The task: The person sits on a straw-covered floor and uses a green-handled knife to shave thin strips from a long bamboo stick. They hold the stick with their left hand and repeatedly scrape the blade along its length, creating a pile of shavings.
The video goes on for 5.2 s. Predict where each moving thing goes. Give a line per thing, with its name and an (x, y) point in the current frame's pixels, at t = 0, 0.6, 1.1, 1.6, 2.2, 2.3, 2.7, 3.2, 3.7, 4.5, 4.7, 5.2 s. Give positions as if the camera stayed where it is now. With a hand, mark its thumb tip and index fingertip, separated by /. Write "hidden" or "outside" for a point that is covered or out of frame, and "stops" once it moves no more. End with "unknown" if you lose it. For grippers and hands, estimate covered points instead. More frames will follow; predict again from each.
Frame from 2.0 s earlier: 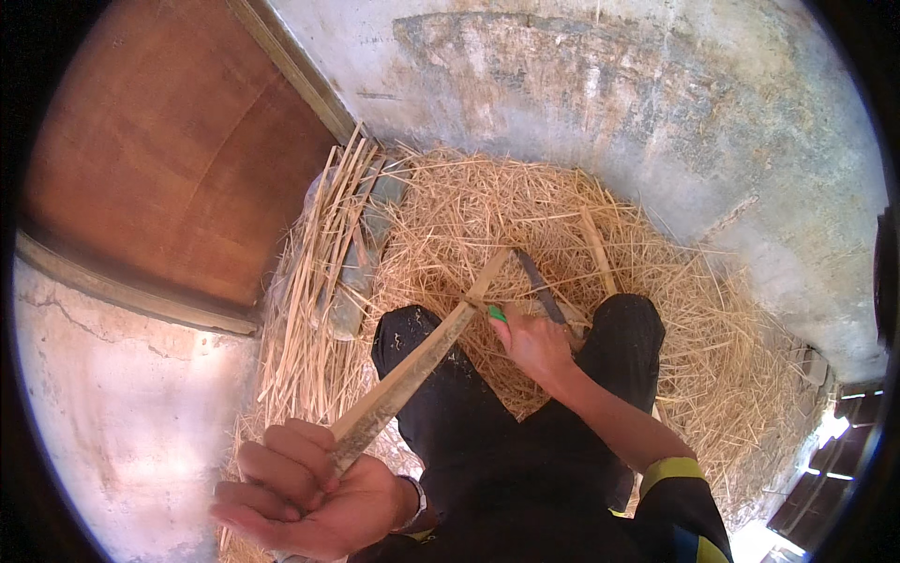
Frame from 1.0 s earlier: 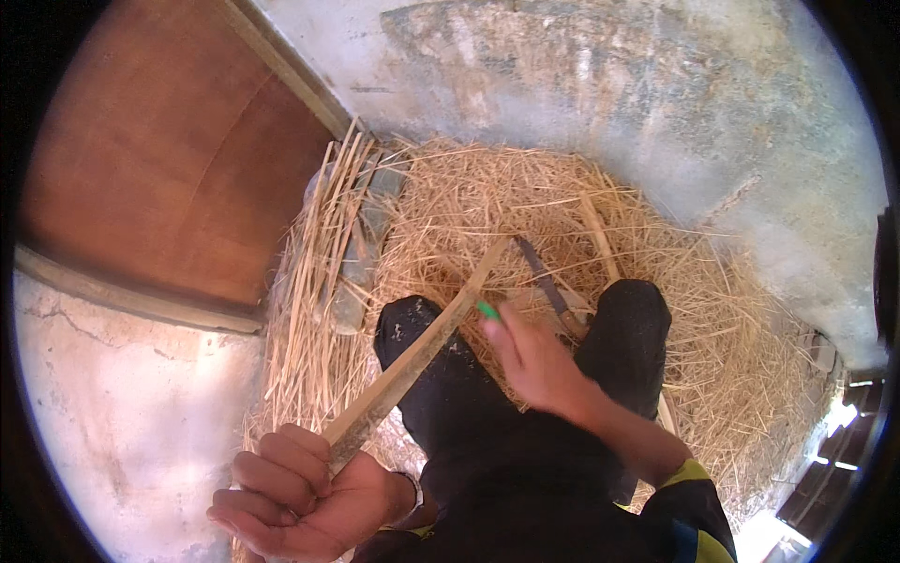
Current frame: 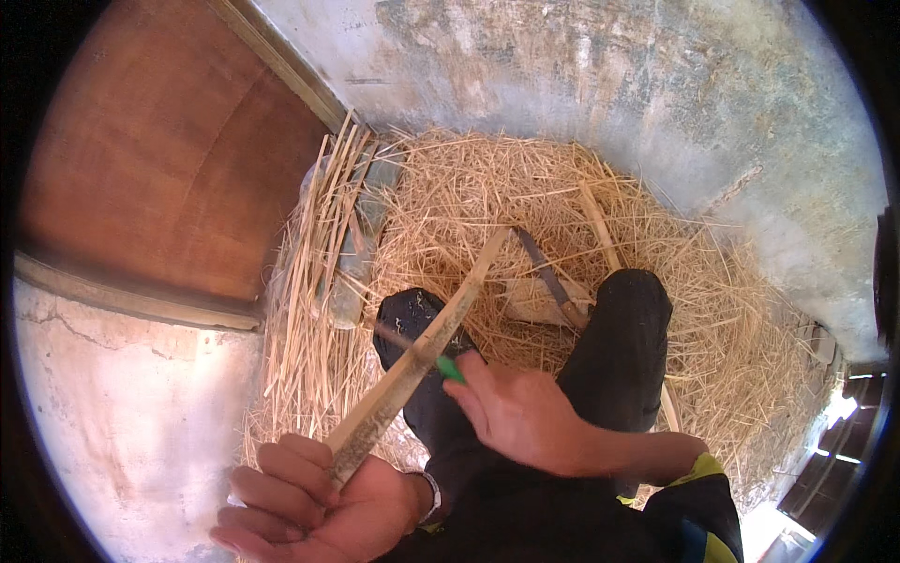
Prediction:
long bamboo stick: (416, 360) (415, 364) (428, 354) (415, 354) (418, 354) (419, 357) (417, 360) (436, 369) (445, 359) (425, 361) (427, 358) (439, 351)
green-handled knife: (449, 367) (451, 371) (474, 344) (490, 321) (502, 308) (475, 324) (483, 311) (460, 399) (485, 342) (449, 383) (475, 339) (513, 297)
left hand: (221, 534)/(293, 531) (216, 531)/(291, 526) (229, 534)/(300, 526) (219, 530)/(289, 525) (212, 531)/(289, 528) (215, 523)/(290, 524) (216, 525)/(292, 525) outside/(349, 562) outside/(346, 553) (351, 555)/(299, 527) outside/(307, 537) outside/(291, 523)
right hand: (454, 393)/(473, 381) (461, 383)/(482, 370) (482, 366)/(499, 355) (482, 349)/(501, 337) (497, 323)/(514, 318) (481, 335)/(496, 327) (484, 330)/(501, 323) (463, 428)/(484, 409) (481, 365)/(504, 354) (466, 385)/(485, 372) (471, 364)/(491, 347) (502, 313)/(519, 308)

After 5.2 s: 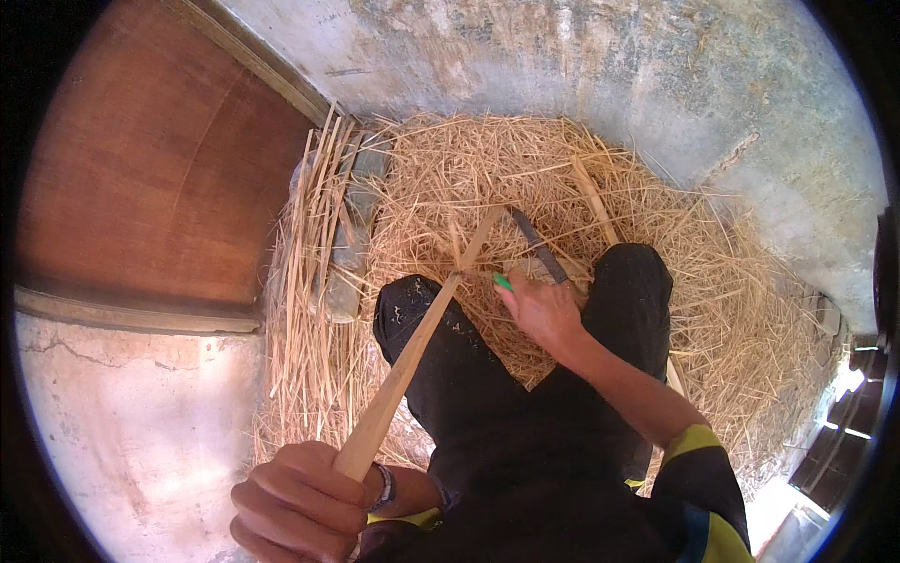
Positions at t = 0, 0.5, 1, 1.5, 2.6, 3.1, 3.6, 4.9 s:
long bamboo stick: (415, 349) (417, 355) (429, 357) (414, 354) (394, 350) (399, 344) (402, 339) (402, 347)
green-handled knife: (502, 281) (486, 279) (562, 271) (458, 354) (444, 373) (479, 303) (485, 285) (462, 313)
left hand: outside/(284, 533) outside/(314, 546) outside outside/(305, 539) outside/(294, 536) outside/(292, 536) (273, 553)/(276, 520) (213, 504)/(264, 521)
right hand: (491, 299)/(508, 292) (485, 295)/(493, 301) (533, 287)/(542, 283) (457, 379)/(469, 365) (445, 378)/(462, 360) (470, 330)/(486, 322) (494, 300)/(507, 290) (468, 328)/(481, 317)

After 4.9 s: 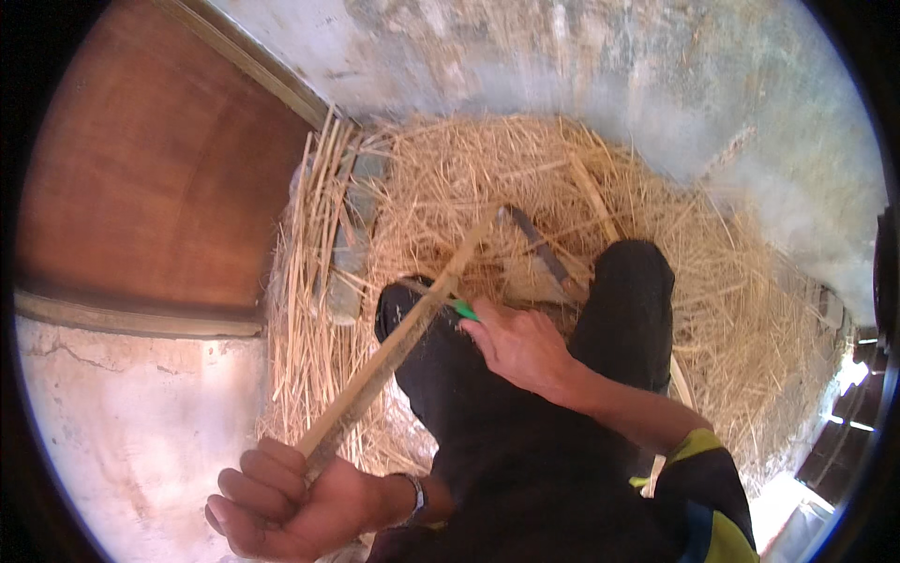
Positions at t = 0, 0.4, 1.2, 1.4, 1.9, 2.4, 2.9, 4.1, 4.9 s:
long bamboo stick: (401, 342) (393, 341) (398, 337) (395, 337) (388, 345) (384, 347) (387, 351) (385, 344) (379, 346)
green-handled knife: (464, 310) (485, 279) (478, 276) (502, 259) (440, 326) (406, 355) (421, 345) (459, 300) (434, 312)
left hand: (206, 501)/(259, 520) (204, 506)/(264, 525) (217, 515)/(272, 527) (199, 500)/(262, 524) (205, 507)/(268, 527) (202, 503)/(264, 522) (210, 514)/(265, 530) (204, 498)/(251, 515) (206, 497)/(253, 513)
right hand: (470, 325)/(483, 314) (493, 302)/(499, 290) (487, 301)/(493, 291) (494, 292)/(506, 283) (451, 361)/(465, 344) (435, 365)/(450, 347) (445, 370)/(458, 349) (468, 322)/(486, 315) (455, 318)/(474, 307)

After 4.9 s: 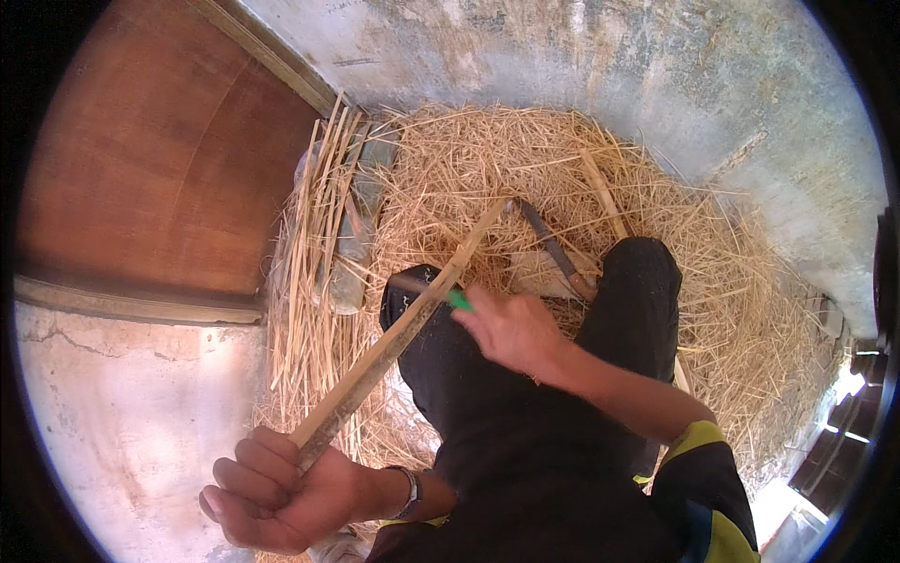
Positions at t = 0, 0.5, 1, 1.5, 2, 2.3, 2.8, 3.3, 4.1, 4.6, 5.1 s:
long bamboo stick: (399, 334) (398, 332) (404, 324) (404, 328) (417, 331) (393, 329) (382, 331) (375, 324) (358, 311) (357, 299) (372, 295)
green-handled knife: (458, 300) (481, 282) (538, 262) (496, 276) (580, 247) (568, 257) (555, 244) stops
dark-bladed machete: (558, 253) (558, 253) (558, 253) (558, 253) (558, 253) (558, 253) (552, 237) (543, 199) (453, 236) (396, 185) (467, 252)
left hand: (209, 493)/(259, 509) (202, 483)/(257, 506) (196, 485)/(249, 505) (202, 487)/(255, 504) (207, 490)/(258, 502) (193, 472)/(239, 482) (186, 471)/(241, 488) (184, 464)/(240, 482) (126, 384)/(179, 412) (116, 353)/(171, 389) (119, 364)/(165, 380)
right hand: (468, 308)/(488, 299) (487, 294)/(501, 285) (531, 276)/(537, 264) (492, 288)/(504, 284) (580, 261)/(588, 239) (574, 288)/(585, 273) (560, 252)/(580, 269) (564, 209)/(593, 227) (525, 333)/(537, 324) (531, 323)/(527, 321) (516, 302)/(534, 312)

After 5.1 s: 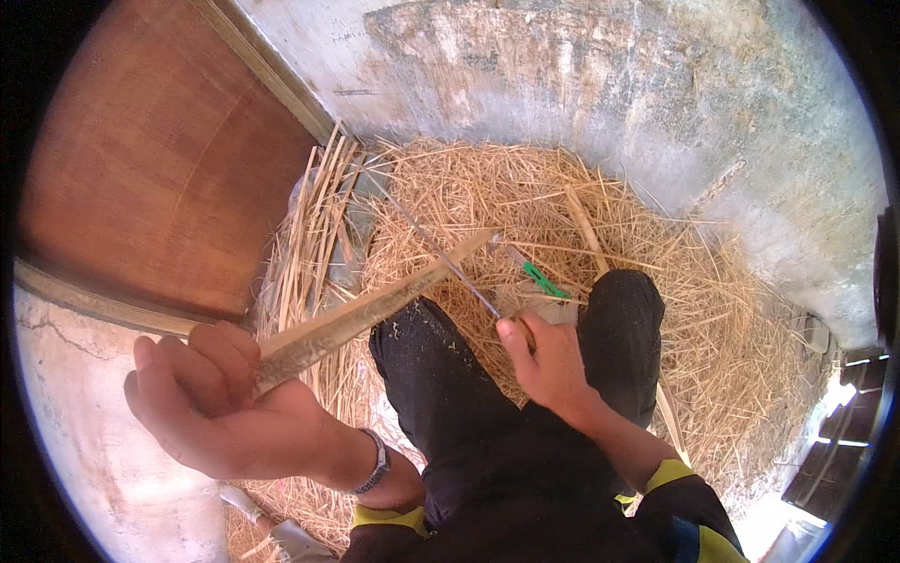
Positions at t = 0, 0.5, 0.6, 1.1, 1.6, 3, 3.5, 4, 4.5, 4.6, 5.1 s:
long bamboo stick: (373, 305) (348, 297) (311, 292) (362, 205) (352, 216) (327, 243) (315, 245) (336, 227) (312, 264) (314, 271) (287, 327)
dark-bladed machete: (456, 270) (500, 266) (498, 273) (517, 274) (459, 203) (500, 217) (512, 282) (532, 279) (494, 262) (503, 281) (505, 289)
left hand: (135, 347)/(179, 367) (87, 244)/(127, 307) unknown
right hand: (500, 326)/(517, 336) (523, 287)/(528, 320) (521, 295)/(528, 327) (522, 299)/(524, 310) (493, 268)/(498, 281) (514, 257)/(518, 270) (531, 288)/(523, 318) (529, 303)/(542, 308) (503, 282)/(515, 302) (515, 290)/(528, 311) (511, 326)/(532, 311)

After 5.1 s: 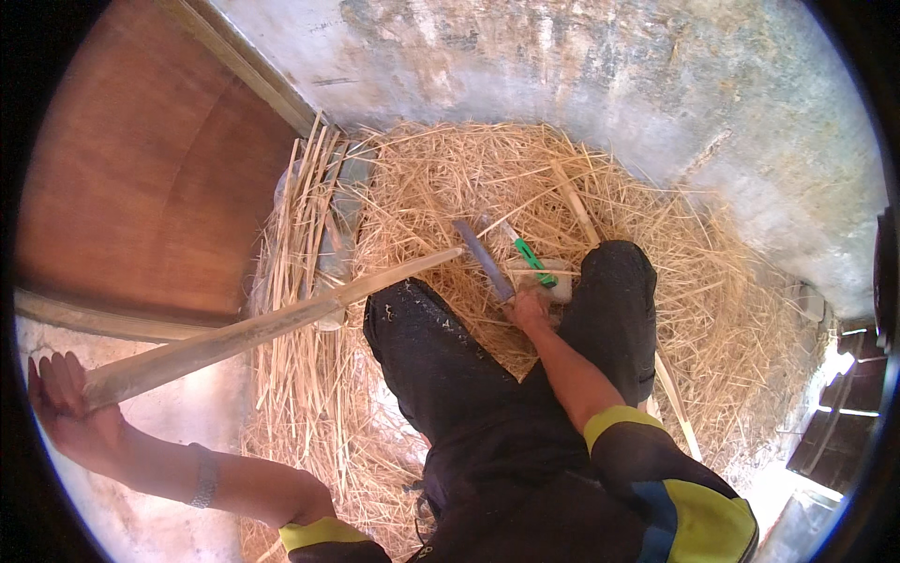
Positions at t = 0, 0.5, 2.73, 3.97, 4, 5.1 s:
long bamboo stick: (277, 322) (284, 290) (270, 265) hidden hidden (361, 313)
green-handled knife: (527, 252) (527, 252) (516, 254) hidden hidden (567, 188)
dark-bladed machete: (492, 269) (481, 218) (460, 294) stops
right hand: (501, 306)/(521, 290) (485, 252)/(498, 258) (525, 280)/(533, 268) (525, 263)/(545, 252) (525, 261)/(545, 249) (575, 179)/(568, 178)

